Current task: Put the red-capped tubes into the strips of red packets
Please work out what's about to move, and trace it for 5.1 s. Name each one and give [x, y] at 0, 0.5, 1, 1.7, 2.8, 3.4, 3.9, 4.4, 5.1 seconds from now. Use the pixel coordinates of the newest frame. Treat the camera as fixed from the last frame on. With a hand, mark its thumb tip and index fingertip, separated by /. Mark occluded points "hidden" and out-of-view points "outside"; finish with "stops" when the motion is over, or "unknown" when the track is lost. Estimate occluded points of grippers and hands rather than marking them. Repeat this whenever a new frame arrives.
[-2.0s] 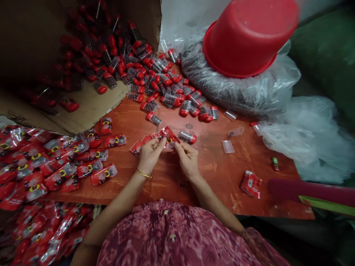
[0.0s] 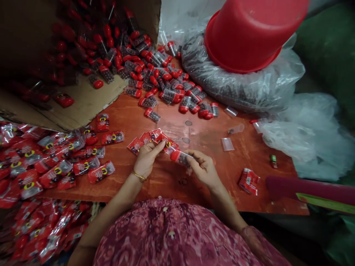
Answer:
red-capped clear tube: [181, 157] [176, 150] [170, 145] [165, 144] [180, 145] [179, 148] [156, 141] hidden hidden
red printed packet sleeve: [167, 144] [166, 141] [162, 138] [159, 135] [180, 144] [179, 148] [156, 141] hidden hidden
left hand: [167, 141]/[165, 145] [175, 145]/[170, 143] [174, 142]/[175, 142] [167, 141]/[171, 154] [181, 150]/[181, 140] [177, 152]/[180, 143] [161, 144]/[163, 140] unknown
right hand: [186, 157]/[181, 156] [182, 151]/[176, 148] [173, 150]/[172, 148] [170, 148]/[169, 147] [184, 147]/[182, 148] [179, 152]/[177, 147] [193, 107]/[197, 97] [173, 100]/[179, 90] [172, 142]/[172, 137]

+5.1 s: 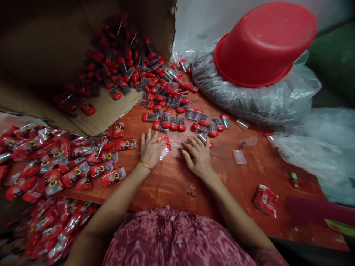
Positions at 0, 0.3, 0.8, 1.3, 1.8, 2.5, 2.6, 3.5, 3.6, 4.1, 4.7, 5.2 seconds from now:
red-capped clear tube: hidden [196, 144] [196, 144] [198, 148] [192, 153] [192, 169] [190, 170] [184, 166] [182, 165] [181, 160] [174, 155] [170, 156]
red printed packet sleeve: [165, 145] [165, 146] [174, 149] [173, 156] [176, 157] [178, 156] [179, 157] [173, 154] [174, 156] [176, 149] [171, 152] [168, 154]
left hand: [167, 145]/[166, 141] [165, 145]/[166, 142] [172, 150]/[171, 155] [174, 152]/[171, 154] [175, 151]/[172, 155] [177, 154]/[174, 159] [178, 153]/[174, 159] [184, 157]/[181, 159] [185, 158]/[183, 158] [185, 156]/[187, 155] [183, 156]/[185, 162] [181, 157]/[181, 165]
right hand: [183, 151]/[182, 146] [180, 153]/[178, 149] [178, 152]/[179, 162] [196, 148]/[187, 142] [198, 156]/[195, 153] [198, 170]/[196, 175] [197, 171]/[194, 175] [187, 169]/[182, 168] [187, 169]/[183, 167] [186, 166]/[180, 163] [182, 165]/[177, 162] [176, 163]/[178, 169]

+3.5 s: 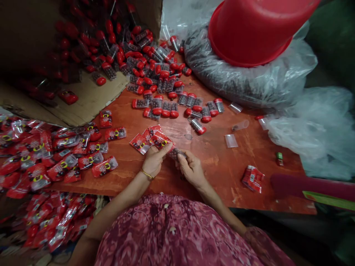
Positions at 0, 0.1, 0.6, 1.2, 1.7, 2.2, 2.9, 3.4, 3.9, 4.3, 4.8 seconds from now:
red-capped clear tube: [175, 152] [174, 152] [171, 146] [165, 142] [161, 143] [80, 133] [93, 135] stops
red printed packet sleeve: [164, 141] [165, 143] [167, 136] [162, 139] [159, 141] [81, 133] [93, 135] stops
red-capped clear tube: [198, 126] [198, 126] [198, 126] [198, 126] [198, 126] [195, 123] [190, 132] stops
red printed packet sleeve: hidden hidden hidden hidden hidden [157, 133] [157, 133] [153, 135] [151, 138] [161, 136] [170, 130]
left hand: [174, 143]/[172, 145] [176, 144]/[173, 144] [175, 142]/[178, 141] [173, 142]/[176, 148] [171, 144]/[171, 152] [74, 127]/[91, 125] [158, 133]/[159, 129] [157, 132]/[151, 121] [153, 150]/[155, 146] [160, 135]/[160, 128] [157, 132]/[152, 122]
right hand: [178, 155]/[174, 155] [178, 155]/[174, 154] [176, 152]/[172, 150] [173, 151]/[168, 149] [166, 149]/[169, 156] [192, 129]/[195, 121] [177, 143]/[174, 139] [172, 133]/[172, 140] [168, 147]/[168, 152] [165, 140]/[166, 147] [176, 130]/[177, 141]

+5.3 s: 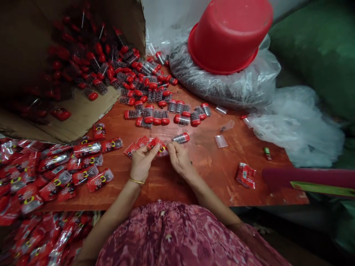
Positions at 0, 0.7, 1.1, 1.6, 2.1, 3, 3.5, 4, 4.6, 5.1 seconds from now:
red-capped clear tube: [181, 138] [188, 144] [182, 161] [175, 156] [171, 152] [164, 148] [155, 145] [70, 137] hidden hidden
red printed packet sleeve: [161, 148] [161, 147] [164, 149] [164, 146] [160, 146] [159, 140] [153, 143] [73, 137] [91, 133] [91, 133]
red-capped clear tube: [182, 120] [182, 120] [182, 120] [182, 120] [182, 120] [182, 120] [182, 120] [178, 124] [182, 139] [182, 139]
red printed packet sleeve: hidden hidden hidden hidden hidden hidden hidden [155, 148] [155, 141] [166, 139]
left hand: [161, 144]/[160, 148] [159, 142]/[157, 148] [164, 144]/[163, 150] [170, 148]/[167, 149] [168, 146]/[166, 149] [165, 145]/[169, 149] [161, 144]/[165, 150] [65, 139]/[87, 133] [155, 143]/[156, 138] [160, 141]/[162, 144]
right hand: [167, 143]/[166, 149] [189, 150]/[189, 144] [182, 163]/[179, 162] [177, 157]/[173, 155] [172, 153]/[169, 153] [168, 152]/[166, 151] [159, 150]/[165, 154] [180, 128]/[179, 121] [167, 149]/[165, 144] [168, 143]/[169, 151]

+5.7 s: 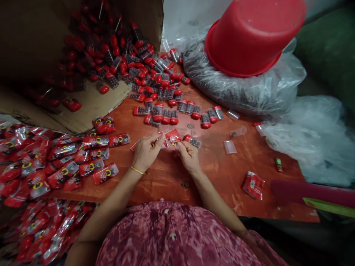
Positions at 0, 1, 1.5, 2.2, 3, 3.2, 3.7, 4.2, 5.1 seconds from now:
red-capped clear tube: [192, 141] [192, 159] [183, 156] [177, 151] [160, 141] [105, 129] hidden hidden hidden
red printed packet sleeve: [172, 139] [168, 145] [169, 144] [166, 138] [155, 139] [104, 129] [88, 124] stops
red-capped clear tube: [205, 120] [205, 120] [205, 120] [205, 120] [205, 120] [205, 118] [192, 137] [193, 140] [192, 143]
red printed packet sleeve: hidden hidden hidden hidden hidden [161, 140] [162, 140] [169, 139] [168, 148]
left hand: [164, 137]/[162, 138] [170, 140]/[168, 145] [174, 144]/[172, 146] [176, 142]/[178, 145] [165, 141]/[168, 144] [104, 126]/[120, 126] [162, 143]/[163, 139] [166, 139]/[169, 144] [167, 141]/[165, 145]
right hand: [177, 142]/[178, 153] [190, 165]/[192, 154] [181, 163]/[183, 152] [172, 157]/[173, 148] [166, 146]/[171, 150] [190, 125]/[194, 119] [180, 147]/[181, 140] [175, 140]/[173, 146] [199, 146]/[191, 136]

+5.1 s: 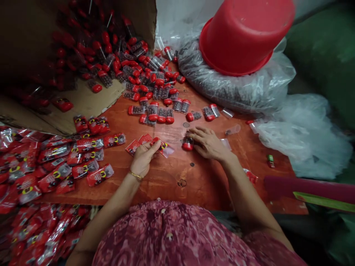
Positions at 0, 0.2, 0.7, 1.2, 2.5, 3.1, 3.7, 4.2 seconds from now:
red-capped clear tube: [188, 142] [185, 145] [184, 159] [175, 157] [165, 144] hidden hidden hidden
red printed packet sleeve: [164, 148] [162, 148] [162, 148] [160, 148] [162, 139] [95, 131] [94, 127] [94, 127]
red-capped clear tube: [194, 116] [194, 116] [194, 116] [194, 116] [194, 116] [188, 120] [187, 141] [186, 143]
left hand: [163, 140]/[161, 145] [160, 139]/[159, 144] [160, 139]/[159, 145] [163, 143]/[161, 145] [168, 143]/[170, 148] [89, 128]/[106, 129] [151, 145]/[149, 138] [152, 142]/[153, 136]
right hand: [195, 144]/[186, 135] [188, 149]/[183, 138] [182, 167]/[186, 154] [172, 164]/[176, 154] [168, 152]/[170, 146] [182, 123]/[186, 116] [165, 147]/[165, 141] [158, 148]/[158, 140]

